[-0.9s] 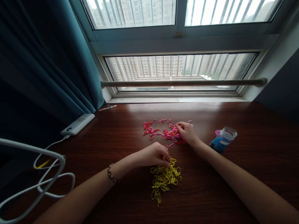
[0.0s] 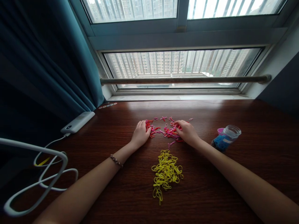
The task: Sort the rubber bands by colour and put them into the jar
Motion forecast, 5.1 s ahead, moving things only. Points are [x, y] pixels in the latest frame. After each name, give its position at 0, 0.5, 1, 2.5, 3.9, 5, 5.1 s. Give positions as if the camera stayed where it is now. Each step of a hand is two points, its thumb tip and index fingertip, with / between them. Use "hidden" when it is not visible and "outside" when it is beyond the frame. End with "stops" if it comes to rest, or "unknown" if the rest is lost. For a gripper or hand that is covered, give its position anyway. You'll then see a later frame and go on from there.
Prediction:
pile of pink and red rubber bands: [164, 130] [166, 130] [166, 128] [171, 129] [168, 129] [174, 130] [173, 129]
left hand: [151, 127]/[149, 122] [158, 135]/[163, 125] [158, 133]/[159, 127] [161, 138]/[168, 134] [159, 135]/[163, 134] [163, 141]/[171, 137] [164, 145]/[173, 140]
right hand: [177, 128]/[173, 126] [176, 129]/[173, 127] [166, 144]/[166, 144] [180, 120]/[177, 118] [175, 130]/[175, 131] [161, 160]/[159, 163] [160, 156]/[159, 158]

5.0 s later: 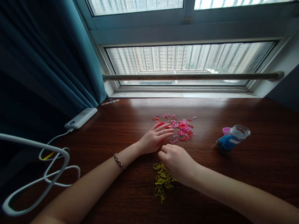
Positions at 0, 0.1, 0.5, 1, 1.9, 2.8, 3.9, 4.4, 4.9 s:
pile of pink and red rubber bands: [178, 128] [176, 128] [171, 125] [168, 127] [173, 126] [172, 130] stops
left hand: [165, 139]/[174, 135] [167, 143]/[176, 138] [160, 129]/[163, 125] [163, 132]/[164, 128] [162, 120]/[162, 116] [155, 125]/[150, 124] [161, 124]/[164, 119] [169, 131]/[167, 127] [162, 126]/[165, 122]
right hand: [163, 158]/[161, 162] [162, 154]/[161, 157] [181, 129]/[180, 133] [176, 129]/[174, 125] [190, 114]/[187, 113] [174, 119]/[169, 118] [180, 127]/[178, 126] [185, 128]/[180, 124] [195, 139]/[192, 138]

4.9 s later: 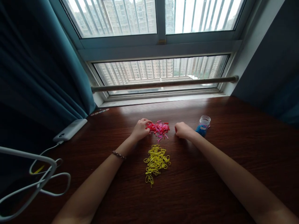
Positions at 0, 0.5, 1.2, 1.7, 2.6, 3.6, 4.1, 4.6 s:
left hand: [150, 127]/[153, 123] [154, 127]/[154, 127] [145, 121]/[146, 120] [149, 128]/[146, 122] [148, 121]/[150, 120] [150, 122]/[151, 122] [153, 125]/[153, 126] [159, 133]/[159, 136]
right hand: [178, 134]/[175, 134] [173, 127]/[173, 127] [161, 135]/[160, 135] [158, 129]/[157, 127] [164, 118]/[160, 118] [162, 120]/[159, 117] [161, 127]/[159, 127] [200, 131]/[209, 122]

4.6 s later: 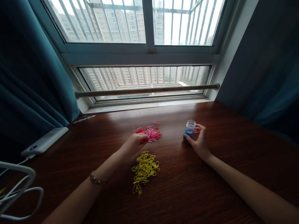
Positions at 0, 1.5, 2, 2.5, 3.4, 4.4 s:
clear jar with blue contents: [189, 131] [188, 136] [188, 136] [188, 136] [188, 136] [178, 140]
clump of yellow rubber bands: hidden hidden hidden [147, 170] [180, 124] [182, 123]
right hand: [188, 136]/[196, 127] [176, 186]/[170, 186] [150, 180]/[143, 175] [147, 176]/[145, 176] [179, 127]/[179, 123] [184, 123]/[181, 122]

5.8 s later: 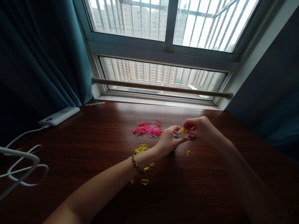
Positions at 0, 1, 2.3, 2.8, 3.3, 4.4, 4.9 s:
clear jar with blue contents: [179, 138] [181, 137] [187, 138] stops
clump of yellow rubber bands: [183, 131] [182, 133] [188, 136] stops
small bunch of yellow rubber bands: hidden hidden hidden hidden hidden [144, 151] [150, 147]
left hand: [189, 140]/[184, 132] [186, 137]/[183, 127] [181, 156]/[184, 159] [141, 148]/[143, 149] [140, 146]/[143, 145] [142, 153]/[142, 154] [149, 150]/[150, 150]
right hand: [188, 130]/[185, 132] [184, 131]/[182, 123] [189, 132]/[187, 125] [165, 142]/[163, 138] [158, 153]/[155, 151] [154, 157]/[153, 158] [154, 153]/[152, 149]

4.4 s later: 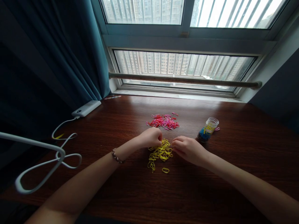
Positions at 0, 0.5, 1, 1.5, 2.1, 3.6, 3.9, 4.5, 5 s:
small bunch of yellow rubber bands: [162, 141] [169, 138] [174, 141] [177, 137] [178, 133] [175, 132] [186, 118] [220, 120] [213, 125]
left hand: [160, 143]/[161, 144] [169, 140]/[169, 141] [176, 141]/[177, 140] [177, 139]/[178, 137] [176, 136]/[176, 134] [174, 134]/[172, 132] [186, 120]/[185, 118] [216, 119]/[220, 122] [217, 121]/[218, 123]
right hand: [174, 148]/[173, 149] [174, 144]/[171, 140] [176, 141]/[176, 141] [180, 138]/[179, 139] [182, 136]/[182, 135] [177, 140]/[176, 136] [167, 158]/[165, 150] [169, 156]/[166, 157] [169, 156]/[167, 157]

